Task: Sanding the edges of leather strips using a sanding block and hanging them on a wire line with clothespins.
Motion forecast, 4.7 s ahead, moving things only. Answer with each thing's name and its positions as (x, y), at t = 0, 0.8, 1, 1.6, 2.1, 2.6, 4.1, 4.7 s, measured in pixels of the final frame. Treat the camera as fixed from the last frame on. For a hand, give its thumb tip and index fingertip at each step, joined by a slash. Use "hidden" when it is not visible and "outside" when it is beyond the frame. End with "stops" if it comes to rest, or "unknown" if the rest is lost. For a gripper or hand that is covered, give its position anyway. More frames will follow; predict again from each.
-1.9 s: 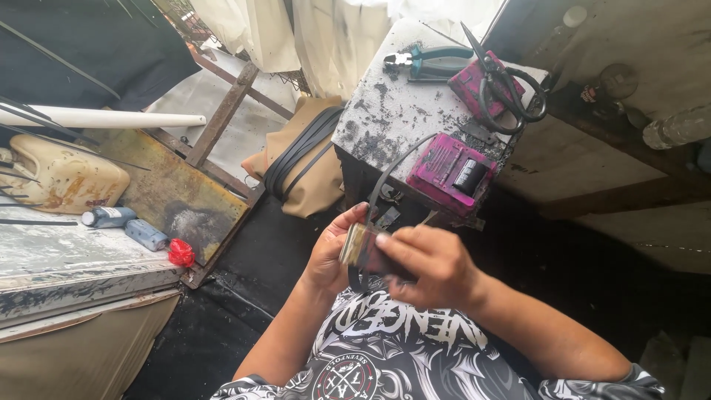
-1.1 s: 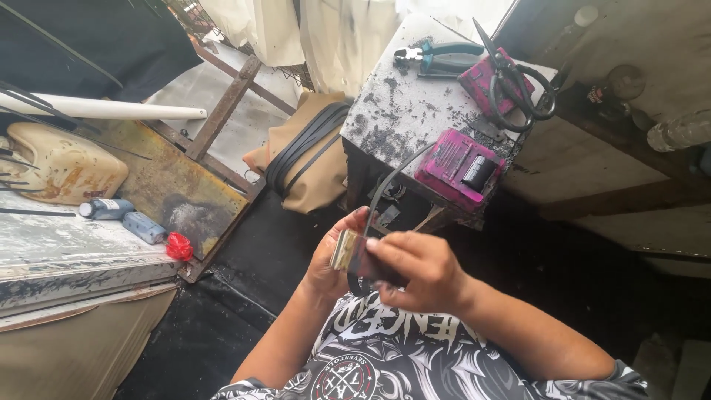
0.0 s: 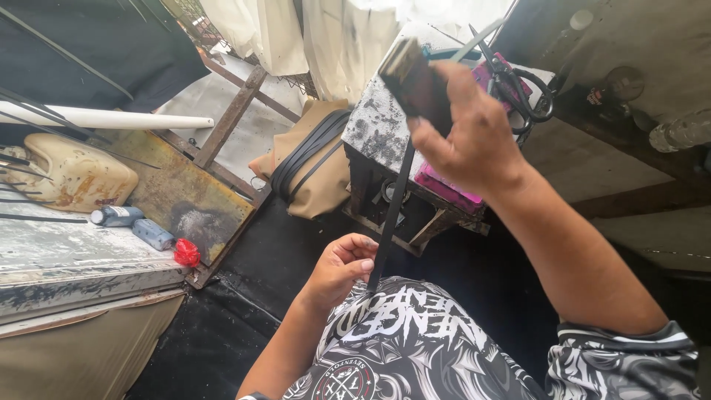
reddish-brown sanding block: (416, 84) (423, 193) (411, 194) (387, 212) (391, 202) (388, 197) hidden (461, 26)
long black leather strip: (393, 211) (380, 210) (381, 215) (363, 234) (367, 222) (373, 228) (395, 159) (375, 178)
left hand: (371, 264)/(374, 247) (362, 249)/(370, 216) (362, 252)/(372, 217) (355, 255)/(366, 218) (351, 263)/(360, 223) (362, 255)/(372, 213) (366, 260)/(371, 231) (344, 239)/(350, 212)
right hand: (420, 122)/(431, 73) (425, 218)/(433, 180) (412, 218)/(420, 188) (394, 243)/(392, 222) (392, 233)/(393, 212) (395, 224)/(400, 180) unknown

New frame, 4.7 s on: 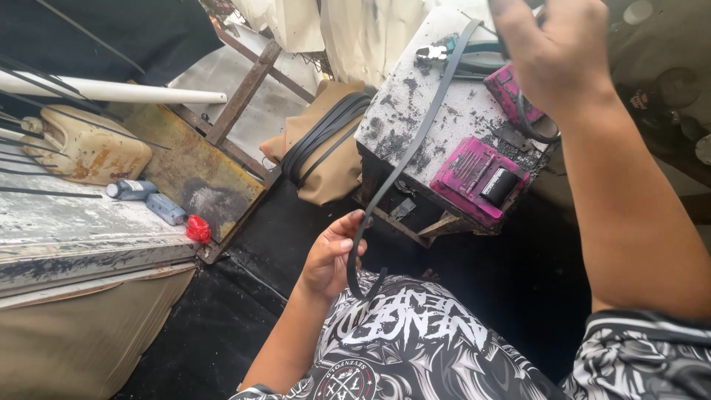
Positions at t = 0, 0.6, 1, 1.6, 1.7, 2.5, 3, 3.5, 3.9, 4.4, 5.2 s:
reddish-brown sanding block: (502, 28) (423, 212) (409, 240) (412, 240) (374, 290) (399, 132) (405, 183) (390, 247) (379, 259) (383, 183) (393, 209)
long black leather strip: (389, 181) (402, 188) (408, 197) (406, 202) (400, 209) (387, 206) (381, 199) (402, 194) (405, 192) (382, 230) (403, 175)
left hand: (352, 244)/(360, 215) (361, 263)/(369, 228) (367, 276)/(377, 243) (367, 276)/(377, 241) (365, 272)/(378, 239) (346, 278)/(352, 255) (334, 268)/(344, 234) (358, 270)/(368, 239) (353, 275)/(362, 245) (356, 285)/(363, 251) (345, 268)/(354, 233)
right hand: outside (430, 247)/(435, 205) (423, 267)/(426, 245) (418, 280)/(419, 254) (397, 312)/(392, 288) (405, 174)/(415, 141) (410, 218)/(424, 179) (400, 276)/(403, 247) (400, 271)/(402, 239) (392, 214)/(398, 174) (399, 240)/(409, 202)

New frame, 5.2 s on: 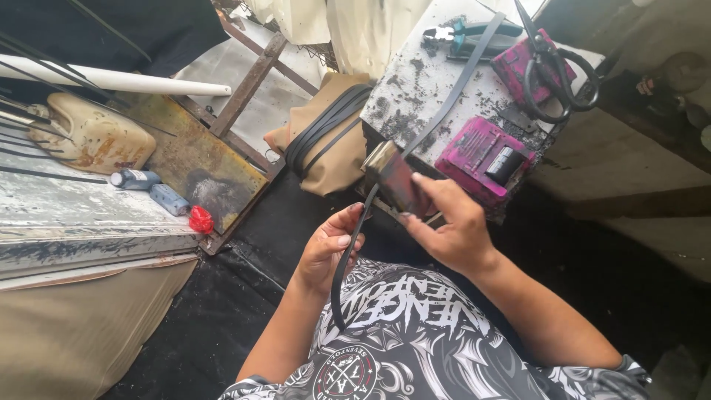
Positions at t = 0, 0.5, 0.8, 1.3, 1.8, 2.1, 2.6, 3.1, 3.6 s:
reddish-brown sanding block: (399, 180) (371, 251) (365, 255) (385, 149) (377, 215) (380, 238) (396, 218) (472, 160) (500, 80)
long black leather strip: (409, 149) (414, 156) (407, 150) (416, 131) (410, 148) (422, 146) (423, 141) (419, 124) (409, 113)
left hand: (350, 241)/(359, 207) (361, 239)/(368, 211) (353, 240)/(362, 208) (349, 268)/(356, 245) (350, 245)/(359, 220) (360, 245)/(368, 219) (370, 240)/(377, 216) (353, 233)/(359, 204) (324, 236)/(329, 208)
right hand: (404, 211)/(414, 172) (398, 260)/(393, 235) (391, 262)/(386, 226) (387, 186)/(400, 146) (389, 249)/(388, 211) (392, 270)/(393, 232) (398, 258)/(403, 218) (489, 188)/(508, 138) (504, 99)/(516, 72)

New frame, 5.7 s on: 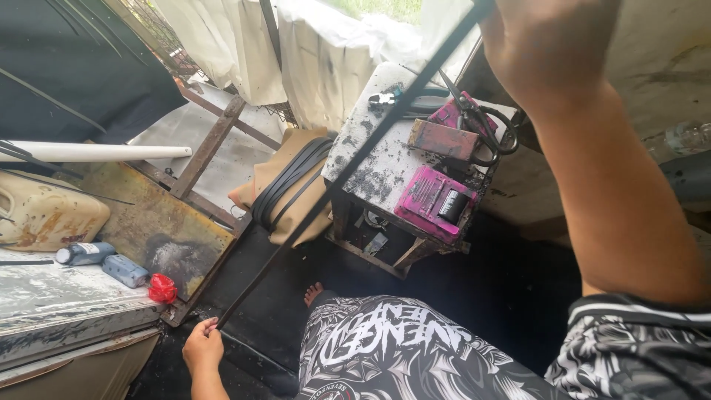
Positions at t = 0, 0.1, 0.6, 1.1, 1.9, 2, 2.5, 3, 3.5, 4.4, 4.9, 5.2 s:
long black leather strip: (344, 174) (346, 194) (407, 226) (373, 194) (368, 92) (378, 82) (385, 99) (434, 139) (423, 135) (339, 145) (344, 155) (344, 154)
left hand: (210, 333)/(218, 321) (213, 324)/(217, 310) (382, 248)/(395, 211) (360, 198)/(363, 188) (358, 67)/(364, 77) (370, 61)/(372, 71) (382, 84)/(380, 89) (422, 119)/(425, 125) (409, 113)/(415, 119) (332, 145)/(334, 136) (430, 194)/(435, 185) (431, 189)/(435, 188)

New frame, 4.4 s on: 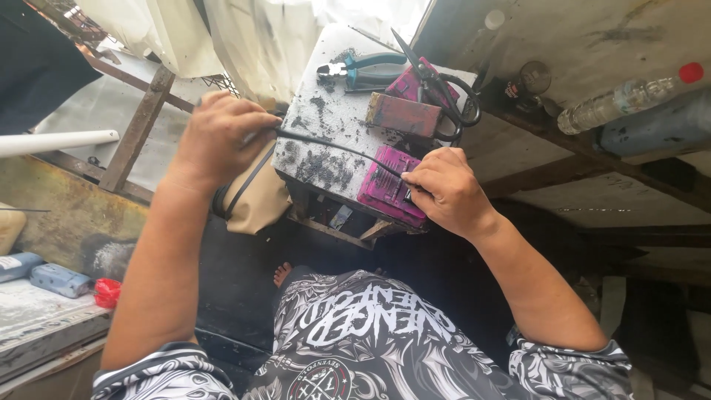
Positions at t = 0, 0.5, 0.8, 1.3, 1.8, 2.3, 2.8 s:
long black leather strip: (284, 133) (292, 144) (292, 143) (299, 140) (308, 136) (315, 139) (319, 143)
left hand: (277, 133)/(278, 122) (392, 180)/(397, 170) (393, 174)/(397, 173) (403, 181)/(406, 181) (406, 180)/(408, 180) (407, 180)/(408, 181) (410, 182)/(415, 181)
right hand: (409, 181)/(406, 179) (408, 180)/(408, 183) (413, 182)/(411, 183) (428, 187)/(425, 190) (451, 196)/(448, 199) (489, 210)/(489, 215) (542, 233)/(541, 239)

